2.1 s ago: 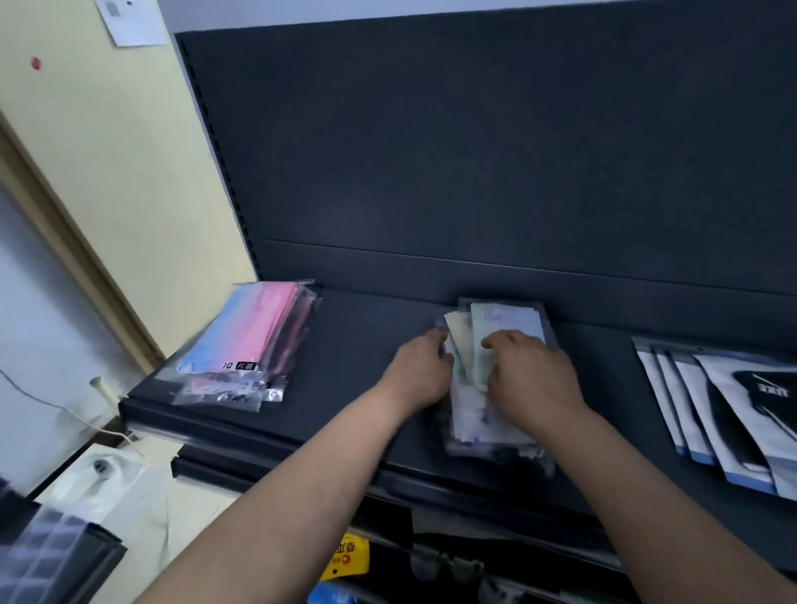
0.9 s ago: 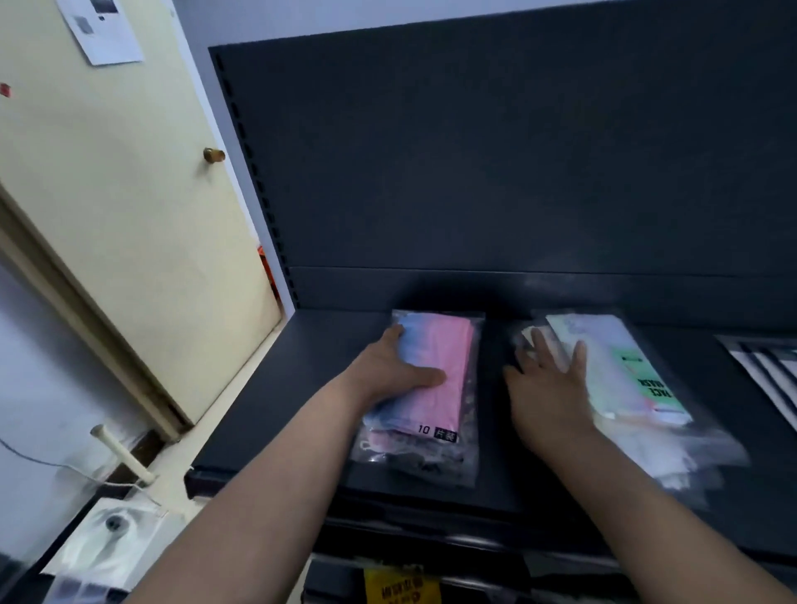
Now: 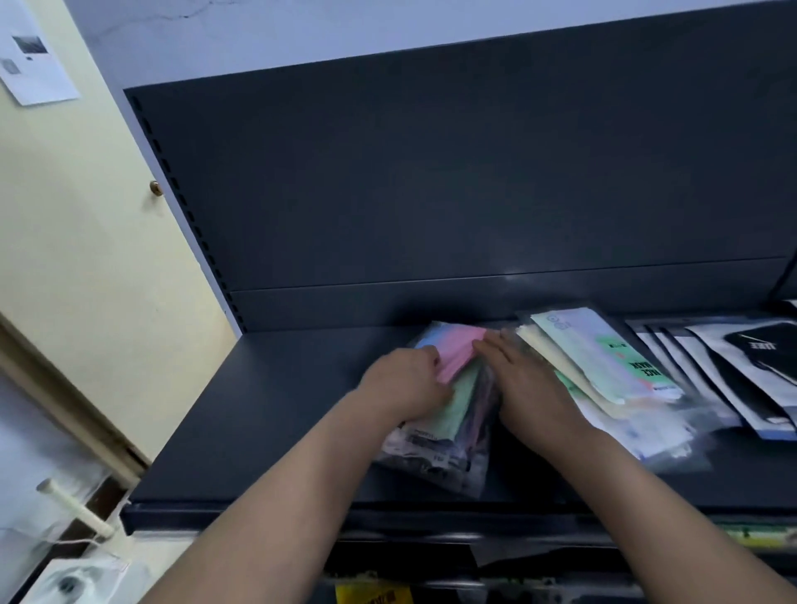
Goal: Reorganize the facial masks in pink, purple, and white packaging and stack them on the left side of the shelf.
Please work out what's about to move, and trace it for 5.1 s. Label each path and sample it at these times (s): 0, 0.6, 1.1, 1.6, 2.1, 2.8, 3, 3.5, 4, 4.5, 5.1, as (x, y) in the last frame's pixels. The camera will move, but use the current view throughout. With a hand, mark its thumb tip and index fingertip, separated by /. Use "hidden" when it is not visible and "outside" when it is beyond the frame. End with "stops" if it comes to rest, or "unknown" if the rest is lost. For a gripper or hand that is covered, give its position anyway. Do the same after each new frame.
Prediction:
pink and blue mask pack: (446, 352) (303, 364) (303, 353) (286, 341) (304, 378) (297, 393) (314, 377) (317, 336) stops
pink and green mask pack: (451, 401) (412, 380) (407, 325) (299, 351) (389, 345) (367, 328) (361, 315) (300, 359) (284, 378) (287, 366) (309, 377)
purple and pink mask pack: hidden (420, 407) (420, 407) (420, 407) (420, 407) (420, 407) (420, 407) (420, 407) (420, 407) (420, 407) (437, 403)
left hand: (447, 383)/(429, 363) (288, 384)/(309, 368) (280, 376)/(302, 361) (203, 346)/(221, 320) (306, 381)/(287, 383) (274, 409)/(299, 378) (309, 395)/(318, 363) (184, 324)/(192, 315) (265, 388)/(289, 362) (292, 403)/(298, 360) (423, 393)/(424, 396)
right hand: (507, 385)/(474, 329) (430, 398)/(424, 376) (458, 373)/(422, 325) (331, 386)/(318, 370) (414, 374)/(392, 323) (399, 395)/(387, 345) (415, 363)/(387, 314) (356, 409)/(317, 363) (309, 400)/(308, 369) (342, 398)/(313, 369) (481, 424)/(459, 389)

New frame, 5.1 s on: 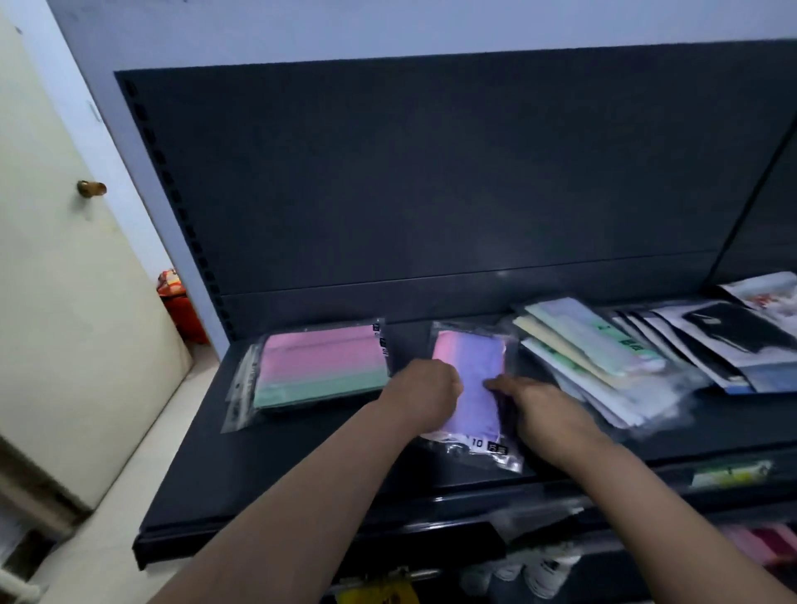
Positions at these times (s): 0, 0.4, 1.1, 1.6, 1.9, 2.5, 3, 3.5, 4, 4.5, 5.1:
purple and pink mask pack: (471, 389) (496, 389) (514, 398) (496, 406) (487, 398) (528, 415) (469, 411) (477, 410) (498, 315) (409, 327) (311, 428)
purple and pink mask pack: hidden hidden (528, 345) (528, 345) (515, 357) (491, 381) (376, 326) (398, 320) (337, 332) (334, 401) hidden
left hand: (451, 382)/(447, 386) (471, 383)/(462, 378) (466, 417)/(470, 356) (465, 378)/(463, 379) (491, 391)/(460, 387) (469, 394)/(494, 384) (329, 347)/(346, 321) (341, 352)/(355, 326) (270, 382)/(292, 333) (295, 445)/(324, 410) (275, 469)/(284, 414)
right hand: (509, 406)/(482, 375) (544, 399)/(518, 391) (571, 425)/(540, 394) (562, 418)/(522, 403) (560, 415)/(517, 384) (571, 384)/(534, 360) (523, 423)/(469, 405) (495, 429)/(473, 409) (541, 347)/(523, 337) (450, 364)/(428, 338) (334, 428)/(341, 398)

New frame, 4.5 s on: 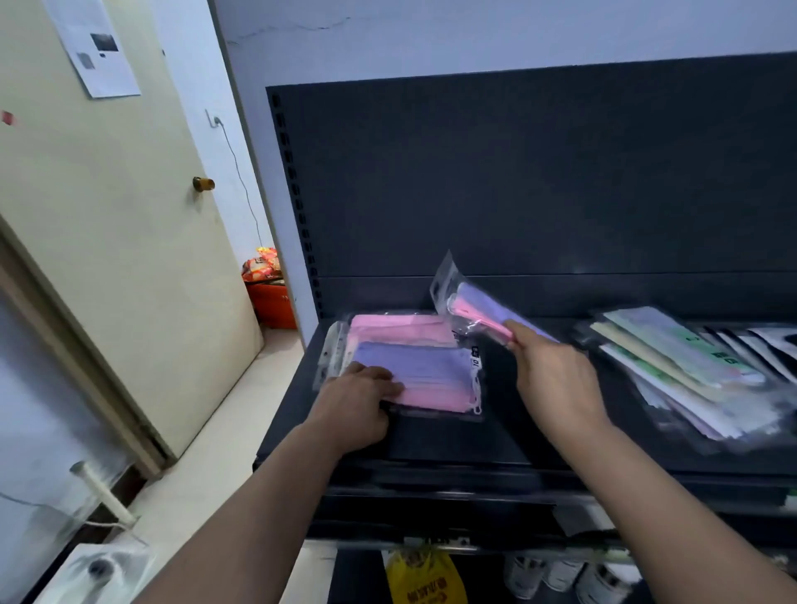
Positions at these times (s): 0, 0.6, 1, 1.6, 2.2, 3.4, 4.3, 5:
purple and pink mask pack: (492, 314) (396, 395) (389, 395) (400, 394) (383, 410) stops
purple and pink mask pack: (413, 376) hidden hidden hidden (388, 360) stops
pale pastel mask pack with green label: (682, 347) (682, 347) (682, 347) (682, 347) (682, 347) (703, 370) (599, 315) (562, 344)
cream mask pack with star: (654, 361) (654, 361) (654, 361) (654, 361) (654, 361) hidden (737, 350) (732, 366)
left hand: (381, 408)/(403, 383) (364, 424)/(372, 380) (367, 405)/(322, 340) (376, 402)/(342, 355) (529, 359)/(523, 332) (731, 364)/(696, 347) (568, 340)/(582, 307) (578, 366)/(562, 358)
right hand: (528, 351)/(508, 326) (418, 395)/(423, 372) (418, 401)/(454, 348) (416, 400)/(447, 356) (606, 374)/(607, 344) (783, 357)/(757, 354) (736, 379)/(729, 341) (734, 384)/(710, 347)

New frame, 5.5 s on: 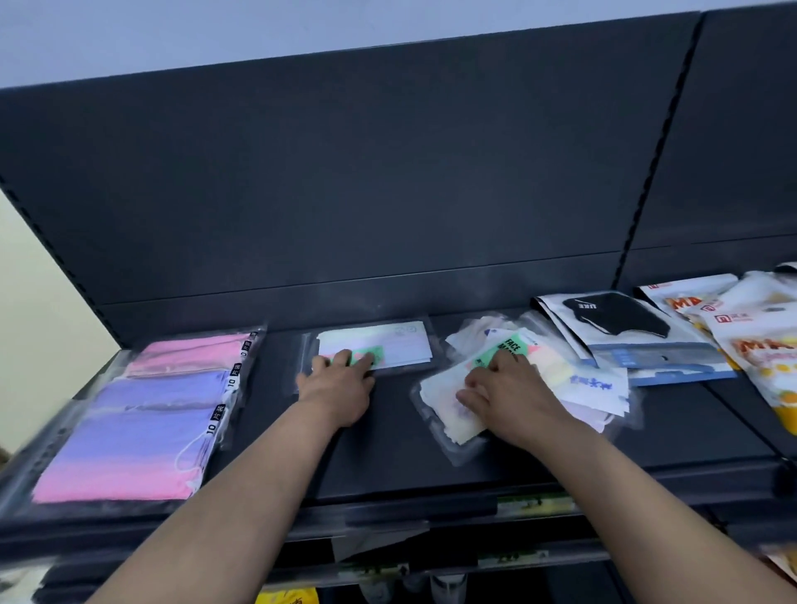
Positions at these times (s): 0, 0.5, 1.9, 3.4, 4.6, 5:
pale pastel mask pack with green label: (374, 346) (385, 342) (381, 331) stops
cream mask pack with star: (492, 384) (482, 386) (392, 364) (380, 349) stops
white mask pack with blue lettering: (588, 385) (588, 385) (533, 369) (387, 397) (399, 391) (399, 391)
pale green-lilac mask pack with green label: hidden hidden hidden (536, 374) (572, 387) (490, 353)
pale pink-blue mask pack with green label: hidden hidden hidden hidden (497, 337) (537, 349)
left hand: (369, 373)/(369, 353) (378, 369)/(378, 352) (377, 391)/(387, 390) (357, 438)/(362, 393) (548, 374)/(511, 358) (458, 343)/(442, 303)
right hand: (458, 390)/(470, 387) (450, 407)/(475, 383) (530, 391)/(525, 351) (419, 425)/(385, 396) (600, 400)/(568, 382) (544, 379)/(538, 345)

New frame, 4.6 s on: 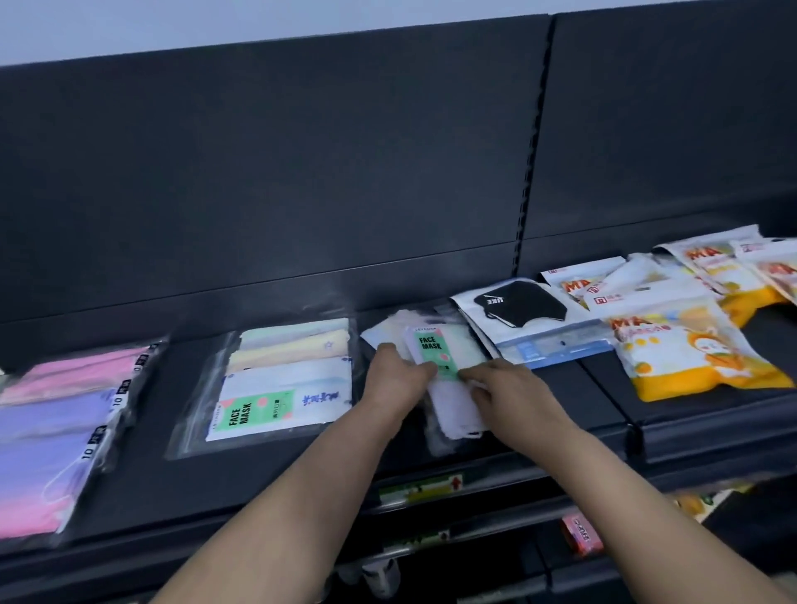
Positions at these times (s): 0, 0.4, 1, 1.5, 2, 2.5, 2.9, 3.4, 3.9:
pale green-lilac mask pack with green label: (446, 377) (364, 352) (315, 396) (257, 418) (247, 414) (229, 409) stops
pale pink-blue mask pack with green label: (389, 333) (423, 342) (410, 353) (410, 351) (399, 328) (360, 390) (404, 367) (427, 367) (276, 431)
left hand: (434, 365)/(404, 352) (342, 343)/(327, 305) (292, 366)/(305, 356) (265, 448)/(280, 416) (263, 446)/(281, 411) (345, 383)/(336, 393) (336, 397)/(328, 398) (411, 370)/(404, 360) (231, 386)/(274, 367)
right hand: (478, 385)/(455, 371) (424, 371)/(423, 338) (361, 386)/(322, 364) (402, 386)/(412, 366) (434, 367)/(417, 319) (372, 382)/(366, 360) (410, 391)/(421, 380) (463, 398)/(446, 380) (335, 396)/(327, 373)

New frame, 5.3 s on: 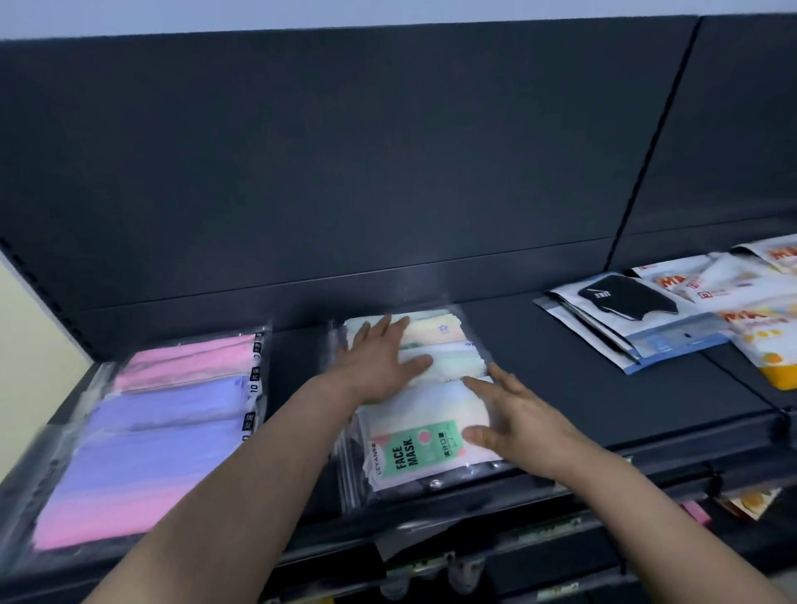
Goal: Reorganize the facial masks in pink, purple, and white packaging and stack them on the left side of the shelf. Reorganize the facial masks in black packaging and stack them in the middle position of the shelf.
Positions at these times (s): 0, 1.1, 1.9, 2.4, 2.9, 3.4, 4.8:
pale green-lilac mask pack with green label: (438, 365) (415, 366) stops
pale pink-blue mask pack with green label: (426, 430) (401, 428) stops
black mask pack: (633, 305) (642, 301) (720, 291) (705, 292) (716, 310) (667, 293) (592, 326)
black mask pack: hidden hidden hidden hidden (748, 287) (726, 316) (655, 302)
left hand: (430, 361)/(408, 318) (635, 312)/(597, 285) (648, 307)/(679, 273) (654, 310)/(666, 305) (741, 330)/(658, 300) (627, 321)/(616, 312) (659, 320)/(659, 286)
right hand: (461, 429)/(461, 368) (688, 325)/(676, 298) (749, 316)/(716, 291) (739, 304)/(709, 290) (774, 319)/(732, 295) (751, 353)/(710, 295) (752, 349)/(711, 298)

